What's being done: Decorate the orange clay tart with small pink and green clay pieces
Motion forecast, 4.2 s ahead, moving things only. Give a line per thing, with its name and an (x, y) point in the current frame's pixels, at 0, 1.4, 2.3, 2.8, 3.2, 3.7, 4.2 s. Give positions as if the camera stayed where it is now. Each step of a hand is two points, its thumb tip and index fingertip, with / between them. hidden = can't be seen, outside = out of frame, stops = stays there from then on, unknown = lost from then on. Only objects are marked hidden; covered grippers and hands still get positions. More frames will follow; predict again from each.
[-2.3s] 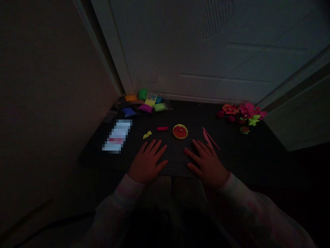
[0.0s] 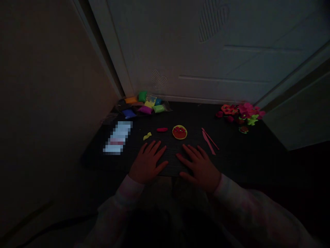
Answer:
thin pink clay strip: hidden hidden (185, 147) (179, 154) (178, 156) stops
right hand: (182, 169)/(178, 152) (183, 163)/(180, 149) (183, 162)/(183, 147) (190, 159)/(187, 147) (179, 157)/(179, 156) (186, 159)/(183, 155) (187, 148)/(185, 148)

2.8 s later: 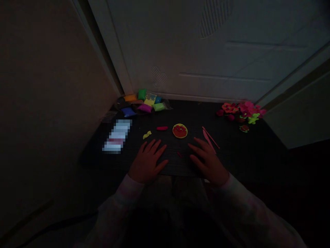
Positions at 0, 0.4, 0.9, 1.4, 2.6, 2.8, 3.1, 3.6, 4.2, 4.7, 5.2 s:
right hand: (190, 158)/(187, 146) (180, 156)/(179, 155) (186, 158)/(184, 154) (188, 147)/(186, 147) (161, 146)/(167, 145) (160, 146)/(167, 143) (159, 147)/(167, 140) (176, 131)/(178, 123) (163, 140)/(169, 138) (160, 143)/(167, 139) (166, 137)/(172, 136)

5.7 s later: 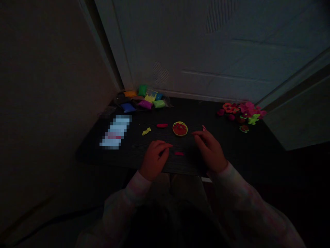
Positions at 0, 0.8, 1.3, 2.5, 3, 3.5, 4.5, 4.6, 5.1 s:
left hand: (168, 149)/(174, 147) (175, 161)/(179, 153) (173, 163)/(178, 153) (178, 164)/(181, 154) (176, 153)/(179, 153) (176, 153)/(178, 153) (172, 153)/(176, 153) stops
right hand: (195, 137)/(190, 135) (187, 165)/(182, 156) (187, 167)/(183, 154) (186, 166)/(183, 155) (187, 157)/(184, 154) (185, 155)/(183, 153) (187, 156)/(183, 155) (186, 156)/(183, 154) (188, 161)/(180, 156)

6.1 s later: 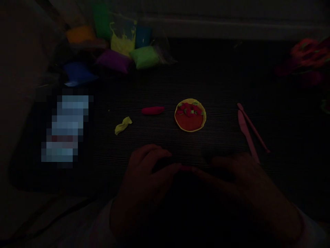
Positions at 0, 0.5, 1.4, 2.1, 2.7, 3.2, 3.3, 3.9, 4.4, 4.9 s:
thin pink clay strip: (187, 168) (187, 169) (187, 169) (182, 169) (188, 164) (188, 163) (188, 163) (190, 163) (187, 161) (186, 160)
left hand: (171, 169)/(179, 166) (169, 181)/(181, 172) (174, 182)/(186, 170) (170, 181)/(182, 170) (171, 182)/(181, 166) (185, 191)/(192, 167) (185, 191)/(191, 166) (183, 189)/(190, 166) (178, 182)/(182, 162) (179, 180)/(188, 165)
right hand: (214, 181)/(191, 171) (212, 181)/(190, 170) (202, 188)/(188, 170) (198, 192)/(184, 171) (214, 187)/(200, 162) (206, 188)/(198, 166) (205, 188)/(197, 167) (204, 186)/(194, 166) (205, 192)/(195, 174) (208, 183)/(191, 170)

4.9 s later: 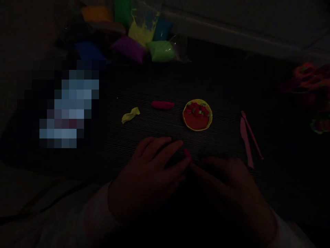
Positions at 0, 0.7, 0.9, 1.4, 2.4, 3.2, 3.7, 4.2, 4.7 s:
thin pink clay strip: (188, 156) (189, 156) (189, 156) (189, 155) (189, 153) stops
left hand: (180, 174)/(190, 161) (181, 179)/(193, 164) (183, 181)/(193, 167) (181, 180)/(193, 165) (182, 178)/(193, 161) (180, 166)/(190, 154) stops
right hand: (206, 180)/(192, 167) (204, 183)/(193, 173) (204, 183)/(192, 173) (204, 183)/(191, 172) (205, 183)/(195, 169) (196, 167)/(190, 164) (198, 168)/(191, 163) (206, 176)/(196, 165) (202, 178)/(192, 165)

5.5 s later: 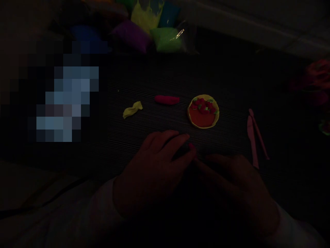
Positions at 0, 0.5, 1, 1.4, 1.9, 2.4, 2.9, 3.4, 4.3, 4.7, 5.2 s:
thin pink clay strip: (193, 150) (193, 150) (194, 149) (193, 151) (194, 152) (194, 151) (193, 150) (191, 147) (188, 139) hidden hidden
left hand: (183, 164)/(195, 152) (184, 164)/(195, 152) (182, 162)/(193, 149) (183, 162)/(193, 149) (181, 159)/(189, 145) (183, 159)/(190, 145) (182, 160)/(191, 147) (178, 156)/(187, 142) stops
right hand: (205, 176)/(194, 163) (207, 178)/(196, 165) (203, 175)/(194, 159) (207, 178)/(197, 164) (205, 177)/(195, 161) (205, 174)/(197, 156) (205, 175)/(196, 160) (204, 171)/(193, 153) (195, 160)/(188, 142) (198, 169)/(191, 151) (199, 173)/(193, 153)

